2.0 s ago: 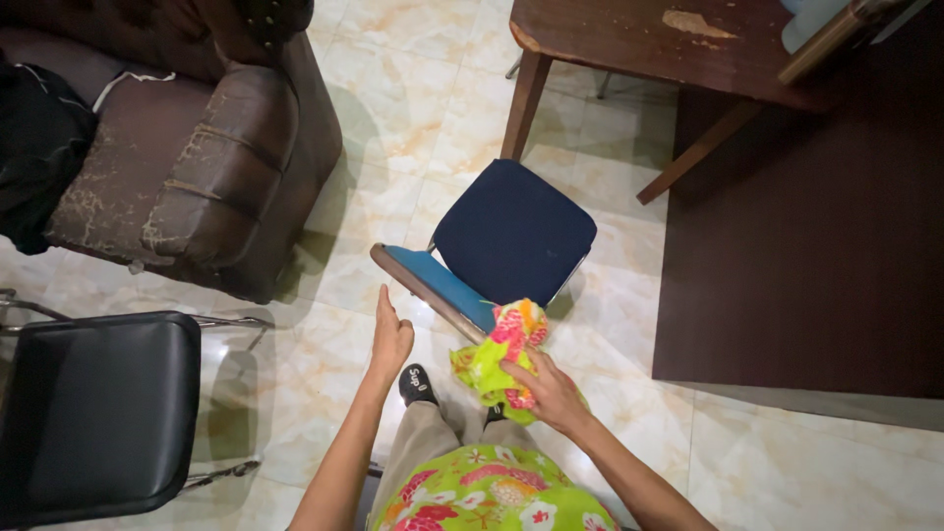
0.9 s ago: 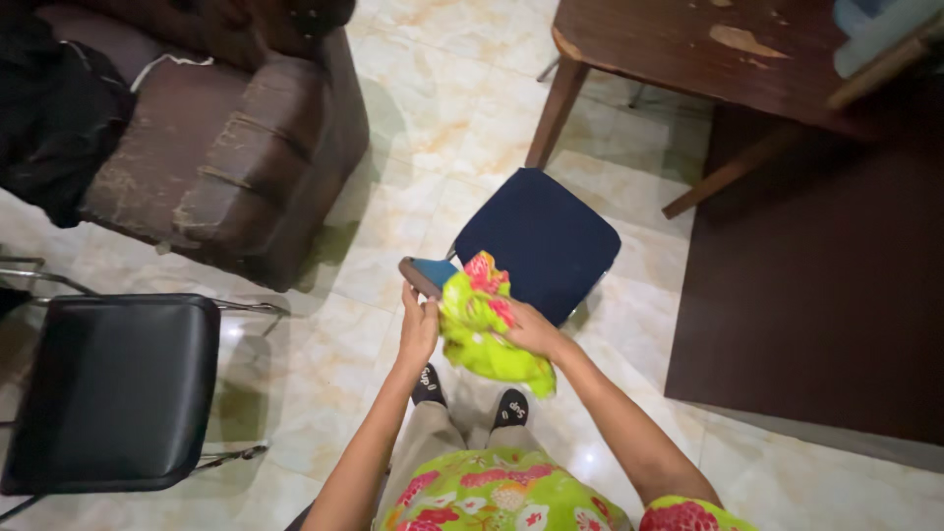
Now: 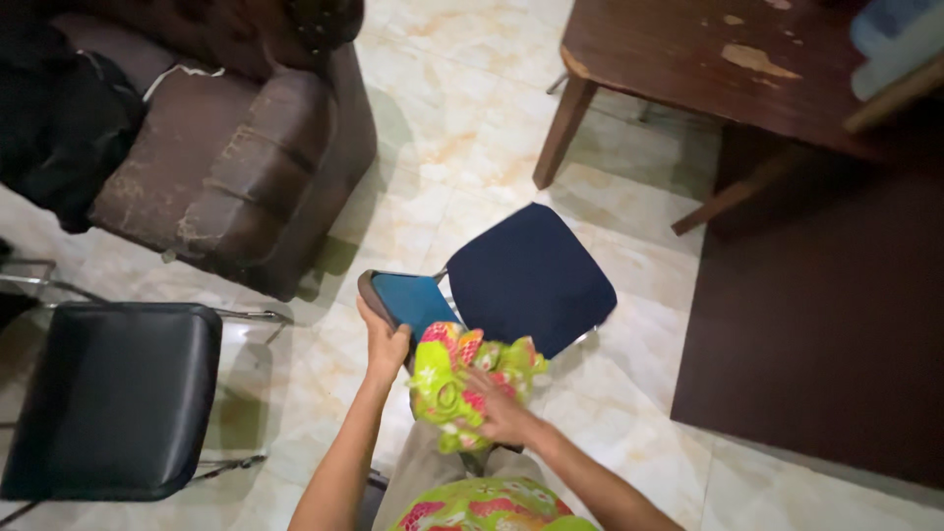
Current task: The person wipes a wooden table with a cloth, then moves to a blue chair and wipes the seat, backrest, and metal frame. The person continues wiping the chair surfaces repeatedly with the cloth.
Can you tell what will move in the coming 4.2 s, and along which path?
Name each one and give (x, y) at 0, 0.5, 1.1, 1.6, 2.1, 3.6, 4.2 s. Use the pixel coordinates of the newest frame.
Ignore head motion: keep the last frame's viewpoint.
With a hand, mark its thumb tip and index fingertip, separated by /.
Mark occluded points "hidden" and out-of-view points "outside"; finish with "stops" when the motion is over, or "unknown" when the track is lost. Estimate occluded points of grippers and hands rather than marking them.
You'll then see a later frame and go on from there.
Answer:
green floral cloth: (460, 381) (395, 344) (330, 308) (378, 257) (373, 198) (348, 313) (345, 312)
blue chair with navy seat: (490, 301) (459, 312) (409, 278) (417, 252) (410, 211) (393, 236) (384, 225)
left hand: (405, 326)/(360, 295) (354, 308)/(326, 290) (277, 320)/(252, 306) (312, 275)/(290, 263) (336, 211)/(319, 209) (281, 267)/(262, 265) (272, 269)/(264, 270)
right hand: (457, 425)/(456, 373) (389, 342)/(390, 309) (314, 336)/(311, 293) (344, 282)/(353, 256) (355, 211)/(362, 192) (332, 368)/(325, 331) (329, 374)/(321, 336)

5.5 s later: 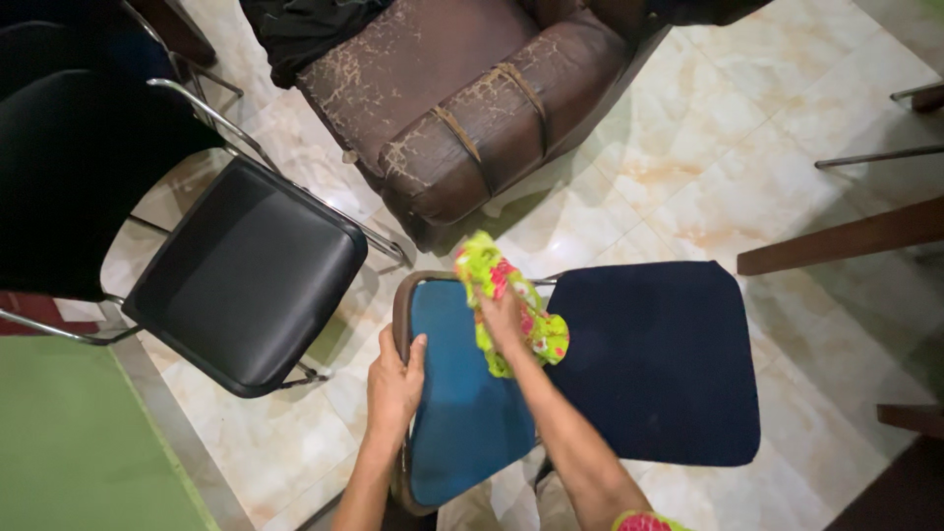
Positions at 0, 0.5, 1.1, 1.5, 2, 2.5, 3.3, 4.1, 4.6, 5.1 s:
green floral cloth: (504, 298) (503, 291) (479, 277) (528, 289) (466, 275) (448, 394) (447, 374) (445, 404) (514, 383) (488, 334)
blue chair with navy seat: (575, 372) (574, 367) (564, 343) (573, 344) (563, 352) (553, 353) (552, 368) (547, 361) (547, 354) (556, 346)
left hand: (421, 339)/(400, 325) (417, 340)/(396, 327) (407, 333)/(384, 323) (407, 330)/(386, 321) (392, 325)/(383, 324) (354, 309)/(380, 336) (359, 313)/(376, 302) (388, 313)/(374, 294) (383, 313)/(370, 297) (380, 316)/(365, 299)
right hand: (474, 288)/(486, 275) (476, 287)/(483, 276) (453, 294)/(473, 263) (514, 265)/(514, 258) (443, 301)/(453, 278) (433, 504)/(428, 473) (422, 439)/(401, 399) (421, 498)/(397, 456) (502, 361)/(510, 356) (451, 288)/(451, 272)

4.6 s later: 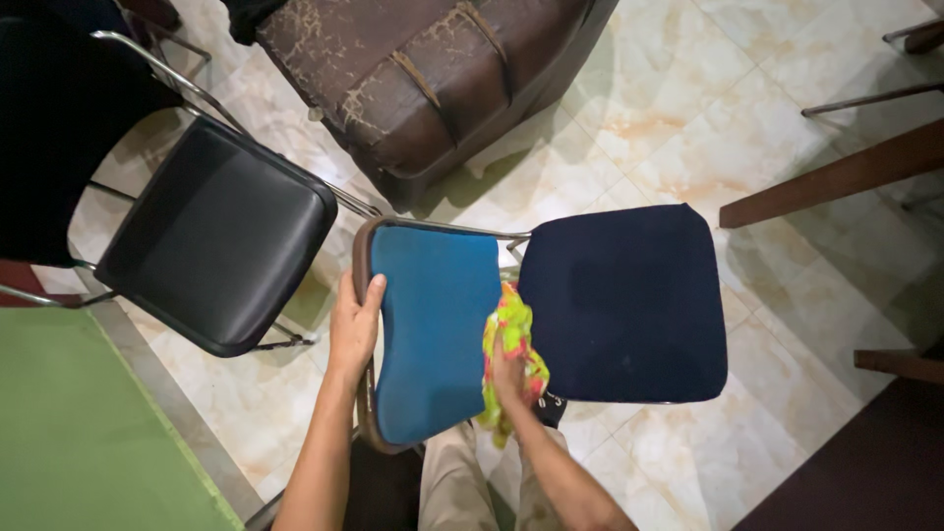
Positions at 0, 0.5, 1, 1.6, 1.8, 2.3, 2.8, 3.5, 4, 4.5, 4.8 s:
green floral cloth: (512, 351) (485, 302) (524, 360) (442, 403) (448, 387) (485, 382) (475, 285) (480, 292) (514, 287) (533, 319) (506, 300)
blue chair with navy seat: (543, 316) (552, 307) (543, 312) (548, 308) (543, 298) (561, 305) (582, 318) (589, 330) (573, 318) (558, 338) (555, 342)
left hand: (380, 278)/(367, 264) (377, 280)/(361, 266) (368, 290)/(352, 280) (399, 264)/(381, 251) (402, 258)/(385, 246) (394, 266)/(387, 256) (426, 290)/(439, 279) (461, 365)/(426, 321) (446, 381)/(414, 338) (401, 407)/(374, 361) (407, 396)/(377, 349)
right hand: (500, 329)/(507, 325) (447, 257)/(447, 242) (511, 336)/(512, 344) (414, 459)/(412, 426) (382, 447)/(378, 406) (430, 415)/(435, 377) (407, 278)/(416, 231) (415, 289)/(420, 264) (484, 249)/(481, 259) (496, 254)/(502, 270) (474, 263)/(469, 278)

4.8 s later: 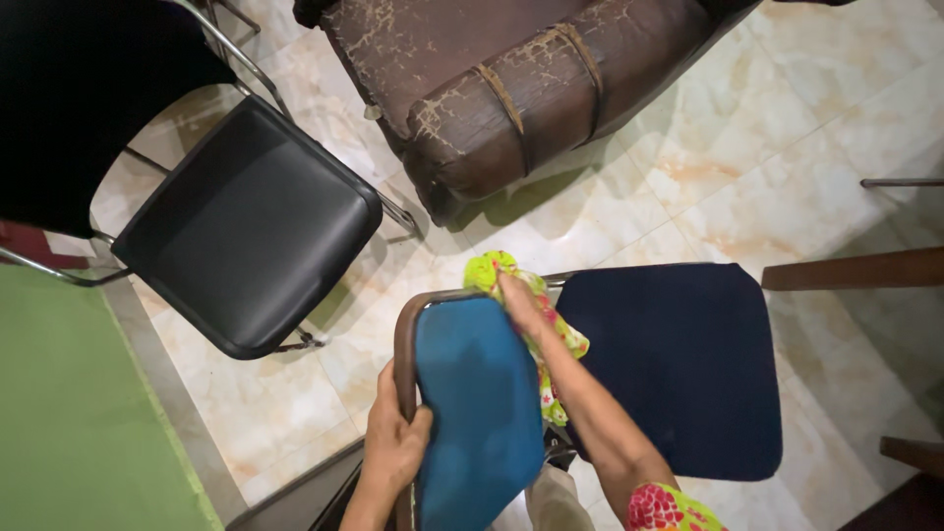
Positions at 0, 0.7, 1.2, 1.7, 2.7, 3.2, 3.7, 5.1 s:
green floral cloth: (525, 313) (535, 293) (533, 302) (506, 293) (565, 373) (590, 370) (603, 454) (583, 446)
blue chair with navy seat: (584, 383) (583, 378) (549, 375) (554, 397) (627, 448) (649, 443) (654, 427) (632, 379)
left hand: (423, 409)/(400, 354) (415, 411)/(397, 356) (373, 431)/(354, 376) (386, 429)/(367, 374) (547, 417)/(534, 377) (577, 503)/(510, 433) (604, 486)/(575, 433) (565, 311)/(537, 281)
right hand: (501, 270)/(492, 283) (494, 276)/(490, 278) (520, 271)/(548, 267) (489, 272)/(479, 284) (517, 400)/(518, 362) (532, 370)/(532, 339) (560, 479)/(556, 439) (519, 492)/(516, 460)

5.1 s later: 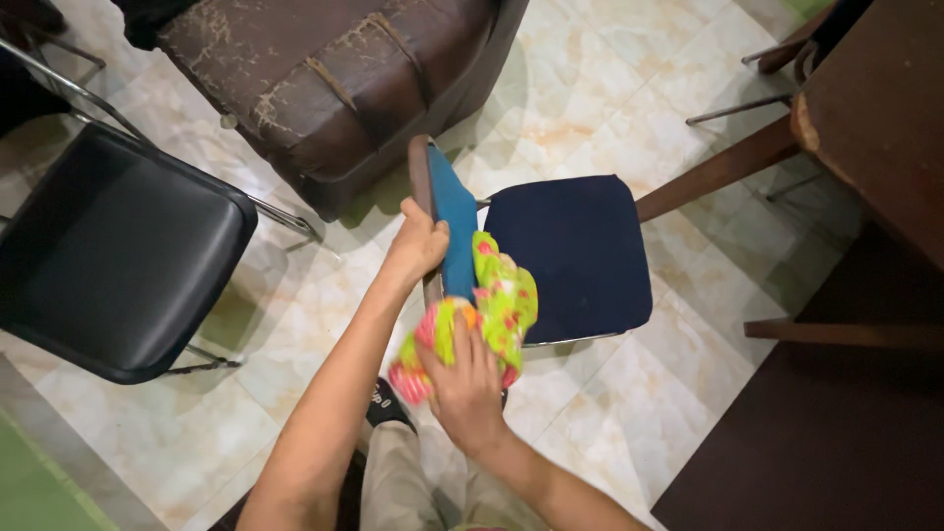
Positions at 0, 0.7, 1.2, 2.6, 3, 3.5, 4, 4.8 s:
green floral cloth: (479, 317) (482, 311) (510, 303) (462, 332) (541, 262) (522, 256) (489, 328) (552, 235)
blue chair with navy seat: (516, 265) (512, 239) (520, 220) (469, 240) (482, 236) (478, 232) (475, 227) (473, 237)
left hand: (442, 221)/(416, 207) (430, 211)/(405, 166) (424, 205)/(402, 157) (292, 244)/(270, 213) (307, 237)/(273, 201) (307, 242)/(266, 206) (309, 240)/(269, 206) (305, 252)/(264, 210)
right hand: (438, 378)/(424, 343) (431, 328)/(462, 306) (475, 307)/(499, 288) (480, 341)/(472, 336) (580, 224)/(631, 189) (540, 244)/(540, 210) (477, 320)/(460, 305) (564, 226)/(578, 188)

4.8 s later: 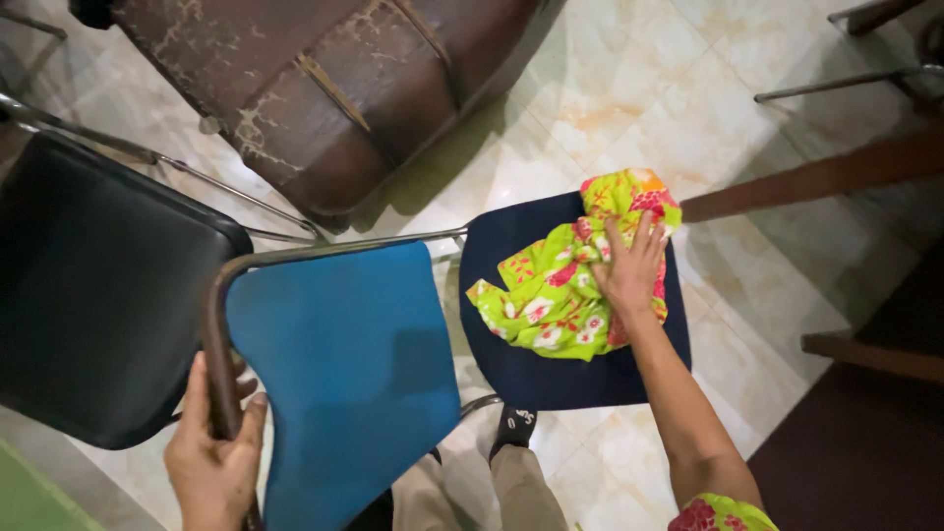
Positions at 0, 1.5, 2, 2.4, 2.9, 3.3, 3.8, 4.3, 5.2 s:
green floral cloth: (575, 277) (522, 262) (537, 354) (661, 283) (516, 387) (615, 287) (569, 302) (498, 320) (684, 282)
blue chair with navy seat: (478, 336) (490, 325) (500, 317) (495, 318) (504, 320) (510, 320) (509, 316) (517, 318) (504, 286)
left hand: (263, 396)/(203, 349) (280, 410)/(215, 345) (303, 392)/(240, 322) (298, 385)/(233, 320) (292, 383)/(234, 323) (305, 382)/(245, 325) (292, 391)/(232, 330) (300, 391)/(240, 328) (280, 377)/(212, 321)
right hand: (591, 264)/(609, 221) (492, 311)/(497, 260) (517, 389)/(505, 380) (671, 326)/(666, 296) (521, 393)/(508, 374) (593, 318)/(591, 290) (587, 341)/(581, 315) (493, 349)/(484, 327) (664, 321)/(681, 302)

